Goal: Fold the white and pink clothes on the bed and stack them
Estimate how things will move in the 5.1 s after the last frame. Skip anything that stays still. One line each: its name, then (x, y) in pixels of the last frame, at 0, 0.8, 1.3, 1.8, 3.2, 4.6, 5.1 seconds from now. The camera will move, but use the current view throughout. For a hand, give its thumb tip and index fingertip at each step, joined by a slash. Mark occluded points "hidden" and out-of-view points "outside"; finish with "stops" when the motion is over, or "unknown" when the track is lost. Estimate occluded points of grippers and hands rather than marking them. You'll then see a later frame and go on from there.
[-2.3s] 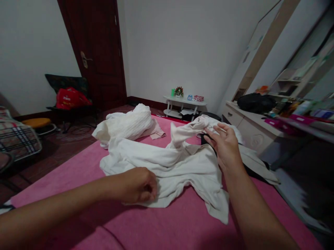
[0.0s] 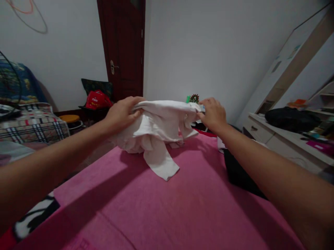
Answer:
white buttoned shirt: (159, 124) (162, 132) (159, 134) stops
black and grey sweatshirt: (241, 174) (241, 174) (257, 174) (255, 174) (240, 209) (215, 205) (188, 182)
left hand: (144, 113)/(147, 106) (151, 135)/(152, 126) (151, 136)/(152, 127) (151, 136)/(152, 127) (201, 182)/(199, 167) (154, 129)/(148, 135) (141, 137)/(143, 141)

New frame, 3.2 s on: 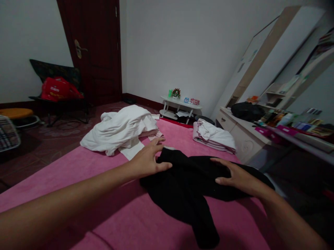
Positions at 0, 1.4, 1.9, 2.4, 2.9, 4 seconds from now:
black and grey sweatshirt: (190, 182) (162, 181) (157, 168) (158, 170) (158, 140) (128, 117)
left hand: (171, 167)/(171, 154) (120, 118)/(114, 127) (108, 129)/(112, 134) (134, 197)/(157, 159) (125, 138)/(133, 127) (126, 122)/(129, 116)
right hand: (219, 180)/(212, 160) (198, 160)/(200, 156) (226, 181)/(221, 176) (212, 180)/(210, 165) unknown

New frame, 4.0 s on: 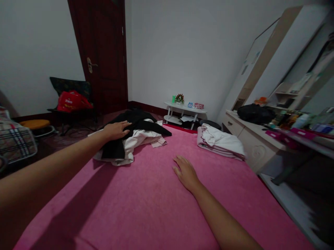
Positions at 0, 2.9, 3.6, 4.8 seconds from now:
white hoodie: (222, 140) (161, 159) (181, 196) (94, 135)
left hand: (130, 130)/(132, 123) (156, 145)/(156, 140) (177, 218)/(189, 202) (57, 55)/(70, 66)
right hand: (175, 166)/(173, 159) (199, 140)/(197, 138) (212, 156)/(210, 158) (200, 170)/(199, 165)

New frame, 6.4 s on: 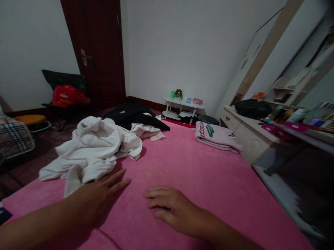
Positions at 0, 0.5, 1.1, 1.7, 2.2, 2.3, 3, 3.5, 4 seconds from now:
pink sweatshirt with green logo: (216, 136) (216, 136) (216, 136) (212, 134) (214, 133) (215, 134) (176, 162) (179, 163) (176, 157)
right hand: (155, 215)/(145, 209) (175, 185)/(169, 182) (183, 176)/(176, 174) (228, 145)/(228, 141) (234, 145)/(234, 144) (238, 135)/(239, 134) (190, 147)/(189, 143) (193, 155)/(192, 155) (187, 158)/(186, 157)

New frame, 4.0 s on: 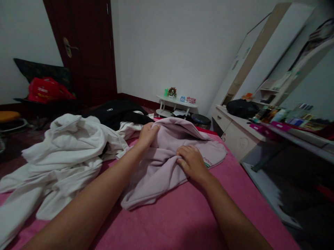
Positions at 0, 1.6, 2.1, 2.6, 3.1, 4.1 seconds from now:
pink sweatshirt with green logo: (167, 158) (210, 175) (200, 142) (190, 142) (180, 151) (180, 151)
left hand: (158, 126)/(159, 129) (196, 236)/(207, 185) (161, 130)/(168, 129) (168, 99)/(169, 99) (176, 157)/(175, 150) (176, 156)/(174, 150)
right hand: (179, 159)/(178, 158) (232, 150)/(238, 152) (253, 137)/(263, 134) unknown

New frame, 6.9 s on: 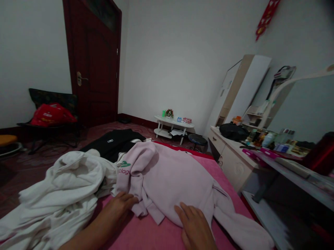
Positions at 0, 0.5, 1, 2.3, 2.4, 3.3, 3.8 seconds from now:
pink sweatshirt with green logo: (175, 182) (177, 181) (176, 186) (177, 217) (177, 217) (176, 206) (176, 201)
left hand: (130, 209)/(141, 204) (92, 145)/(100, 139) (146, 228)/(156, 221) (175, 202)/(176, 193) (175, 197)/(175, 185) (174, 196)/(175, 184) (176, 196)/(179, 184)
right hand: (188, 231)/(174, 208) (188, 223)/(182, 210) (208, 244)/(214, 242) (232, 193)/(232, 195) (228, 190)/(226, 190) unknown

